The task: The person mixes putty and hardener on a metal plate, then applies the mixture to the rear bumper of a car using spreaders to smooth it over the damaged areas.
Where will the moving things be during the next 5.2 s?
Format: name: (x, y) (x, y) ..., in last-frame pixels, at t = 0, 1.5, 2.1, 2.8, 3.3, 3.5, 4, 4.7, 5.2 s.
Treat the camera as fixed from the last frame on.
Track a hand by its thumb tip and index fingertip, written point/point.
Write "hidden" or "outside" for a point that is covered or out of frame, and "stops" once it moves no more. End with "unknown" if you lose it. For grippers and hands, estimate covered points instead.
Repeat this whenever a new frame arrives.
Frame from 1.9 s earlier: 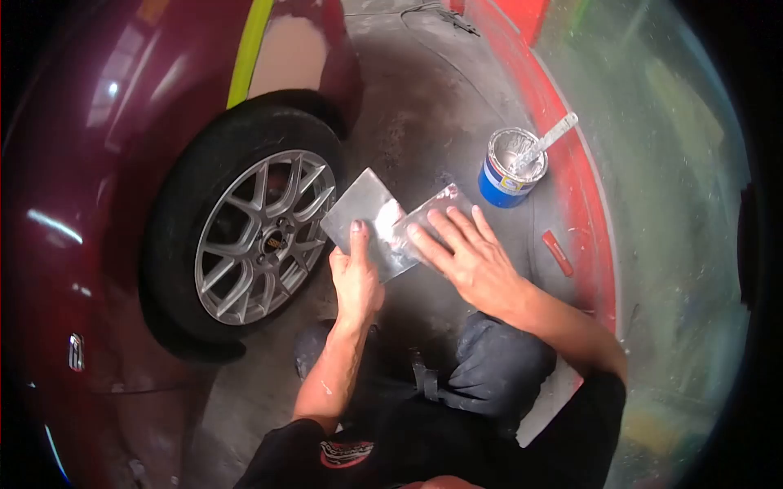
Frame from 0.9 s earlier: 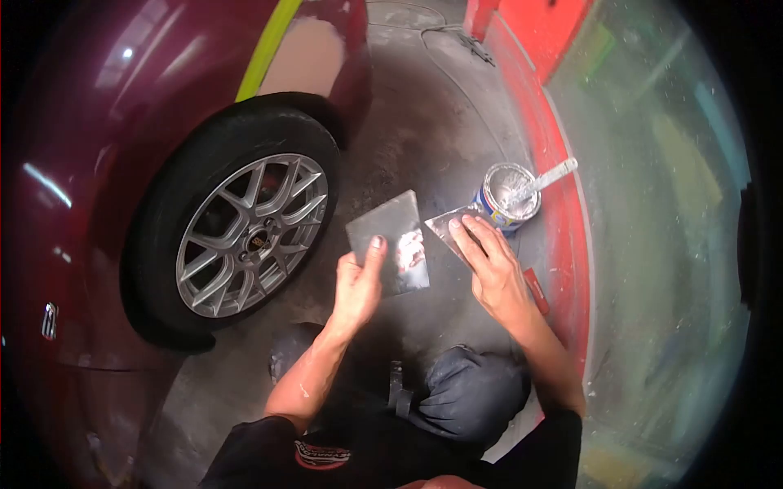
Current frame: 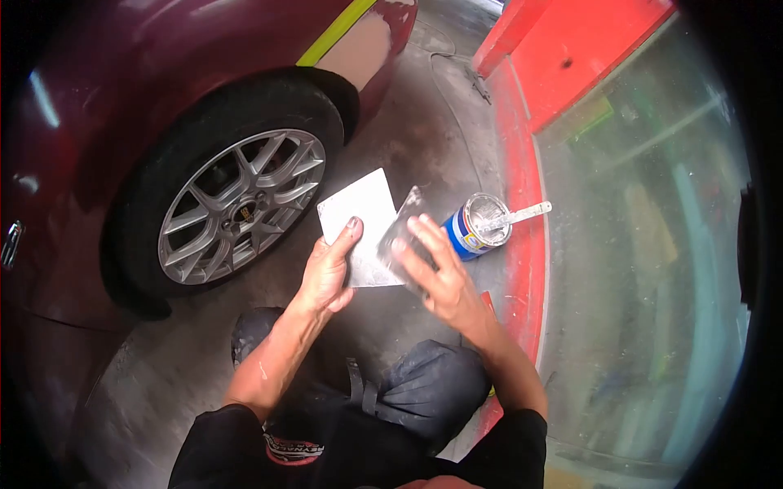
metal mixing plate with putty: (363, 230) (376, 241) (361, 236) (356, 232) (361, 238) (359, 249) (360, 230) (367, 228) (362, 218)
metal spreader: (405, 237) (438, 224) (435, 243) (426, 247) (411, 251) (424, 234) (401, 256) (407, 246) (421, 283)
left hand: (355, 221)/(370, 215) (372, 227)/(382, 239) (337, 221)/(350, 235) (360, 225)/(365, 220) (353, 225)/(376, 242) (341, 228)/(364, 231) (347, 227)/(361, 252) (359, 217)/(373, 208) (352, 209)/(366, 201)
right hand: (419, 276)/(395, 248) (456, 248)/(428, 217) (447, 269)/(427, 239) (456, 268)/(420, 241) (438, 259)/(401, 239) (436, 257)/(419, 232) (425, 272)/(381, 256) (419, 270)/(396, 247) (442, 241)/(424, 251)

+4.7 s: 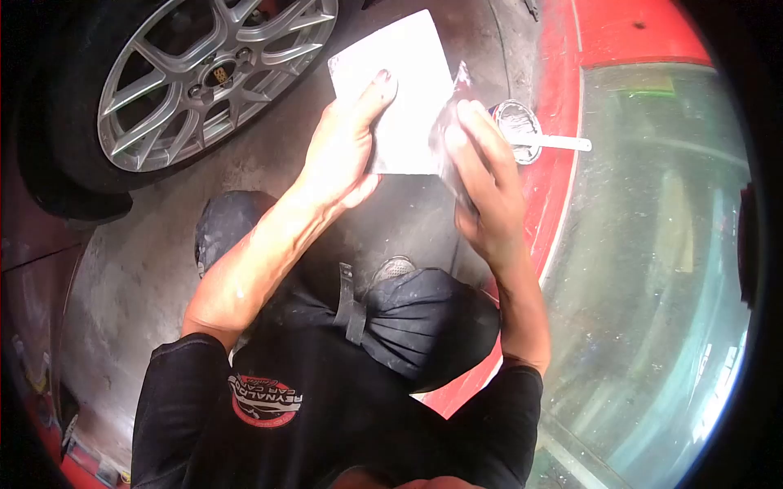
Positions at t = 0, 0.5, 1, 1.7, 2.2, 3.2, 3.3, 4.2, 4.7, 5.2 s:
metal mixing plate with putty: (394, 98) (392, 81) (385, 94) (400, 106) (411, 93) (425, 229) (550, 408) hidden hidden hidden
metal spreader: (455, 137) (454, 193) (455, 147) (446, 156) (478, 147) (562, 151) (701, 199) hidden hidden hidden
left hand: (387, 78)/(407, 73) (380, 62)/(400, 59) (376, 82)/(388, 83) (407, 98)/(410, 112) (398, 69)/(423, 77) (427, 184)/(418, 186) (657, 348)/(551, 282) unknown
right hand: (460, 175)/(443, 134) (497, 144)/(466, 150) (470, 174)/(453, 142) (457, 201)/(417, 168) (476, 194)/(475, 169) (614, 180)/(542, 156) (725, 225)/(664, 169) unknown

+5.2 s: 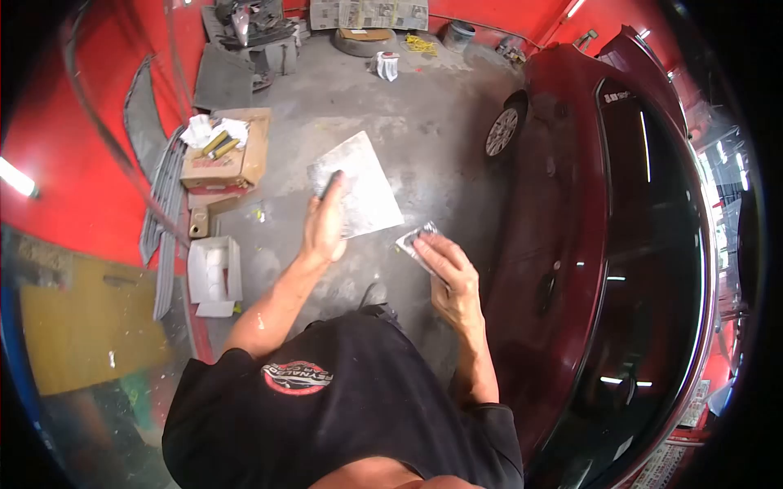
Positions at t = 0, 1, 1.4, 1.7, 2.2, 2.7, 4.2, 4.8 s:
metal mixing plate with putty: (356, 187) (435, 17) (444, 8) (451, 1) outside outside (532, 11) (553, 25)
metal spreader: (422, 246) (463, 21) (459, 7) (476, 5) outside (505, 2) (534, 14) (558, 24)
left hand: (345, 174)/(364, 183) (433, 13)/(437, 20) (442, 4)/(443, 8) outside/(450, 2) outside outside (532, 10)/(528, 11) (554, 24)/(555, 27)
right hand: (432, 271)/(419, 246) (459, 29)/(452, 15) (465, 17)/(462, 3) (475, 9)/(471, 2) outside (503, 4)/outside (528, 12)/(531, 10) (554, 25)/(558, 22)

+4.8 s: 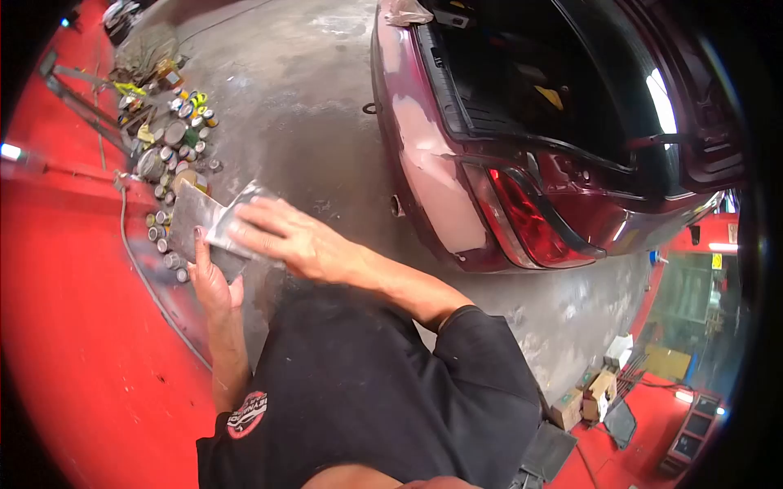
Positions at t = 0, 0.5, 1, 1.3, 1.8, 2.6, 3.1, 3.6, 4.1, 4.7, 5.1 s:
metal mixing plate with putty: (206, 232) (180, 80) (199, 11) outside outside (405, 9) (347, 80) (392, 125) (391, 120) (403, 124) (401, 114)
metal spreader: (248, 224) (203, 48) (222, 32) outside (384, 1) (422, 34) (331, 109) (324, 181) (321, 169) (343, 155) (358, 124)
left hand: (197, 235)/(202, 217) (175, 74)/(189, 76) (191, 4)/(204, 8) outside outside/(352, 2) (410, 4)/(414, 14) (352, 79)/(353, 88) (394, 123)/(394, 132) (390, 117)/(388, 127) (403, 122)/(402, 129) (401, 112)/(397, 120)
right hand: (278, 249)/(236, 231) (207, 68)/(194, 44) (219, 49)/(210, 32) (274, 1)/outside (388, 5)/(388, 6) outside (327, 100)/(332, 116) (320, 177)/(322, 191) (319, 165)/(317, 171) (337, 152)/(345, 155) (356, 123)/(365, 118)

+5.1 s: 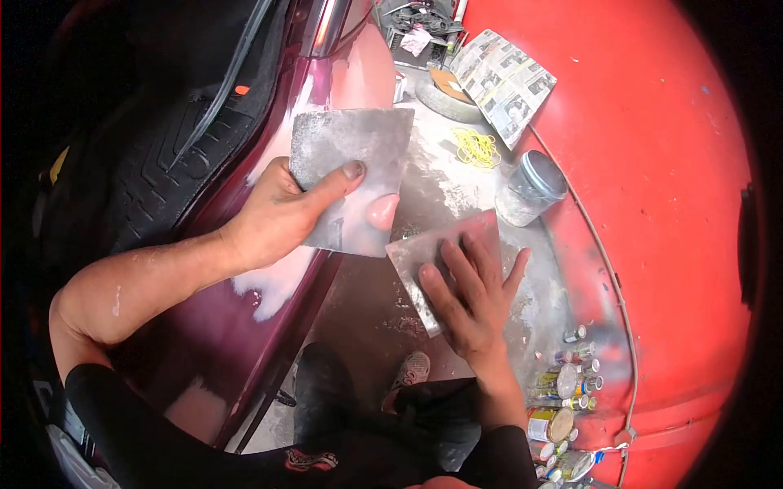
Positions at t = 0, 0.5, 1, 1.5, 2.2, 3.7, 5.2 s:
metal mixing plate with putty: (350, 180) (334, 165) (232, 186) (191, 135) (193, 136) (188, 134) (184, 136)
metal spreader: (447, 267) (434, 264) (398, 134) (345, 95) (351, 106) (348, 105) (295, 158)
left hand: (359, 168)/(371, 177) (343, 151)/(357, 149) (217, 156)/(250, 156) (179, 114)/(212, 118) (185, 114)/(215, 120) (181, 110)/(207, 115) (179, 114)/(209, 118)
right hand: (433, 289)/(424, 270) (455, 287)/(429, 261) (431, 157)/(394, 122) (379, 115)/(339, 83) (375, 133)/(337, 106) (374, 120)/(340, 97) (301, 198)/(260, 173)

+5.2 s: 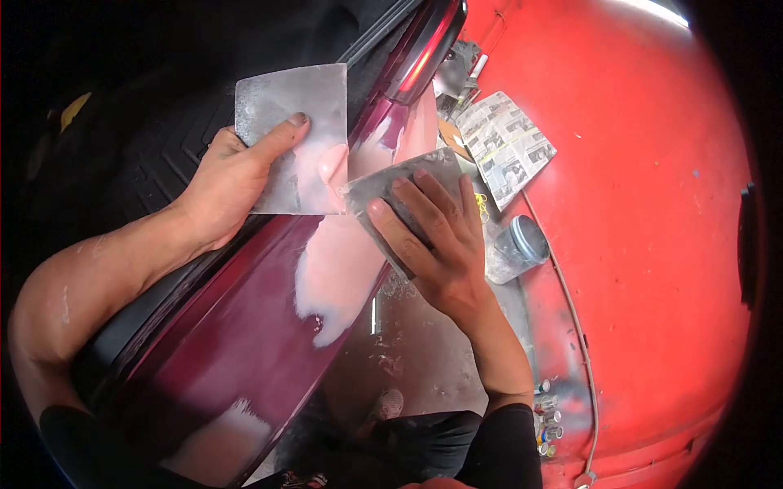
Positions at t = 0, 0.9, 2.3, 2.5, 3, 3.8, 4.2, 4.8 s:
metal mixing plate with putty: (294, 141) (278, 132) (277, 131) (282, 133) (287, 139) (276, 138) (278, 141) (283, 146)
metal spreader: (406, 205) (435, 159) (411, 165) (413, 201) (378, 199) (416, 156) (384, 185) (410, 162)
left hand: (305, 116)/(321, 131) (285, 105)/(302, 126) (287, 105)/(304, 126) (292, 109)/(311, 127) (299, 116)/(317, 134) (282, 103)/(299, 117) (282, 103)/(298, 121) (283, 109)/(298, 123)
right hand: (395, 241)/(375, 210) (416, 174)/(402, 138) (442, 203)/(407, 160) (403, 233)/(380, 187) (373, 229)/(336, 196) (403, 170)/(389, 140) (403, 195)/(374, 167) (412, 178)/(383, 149)

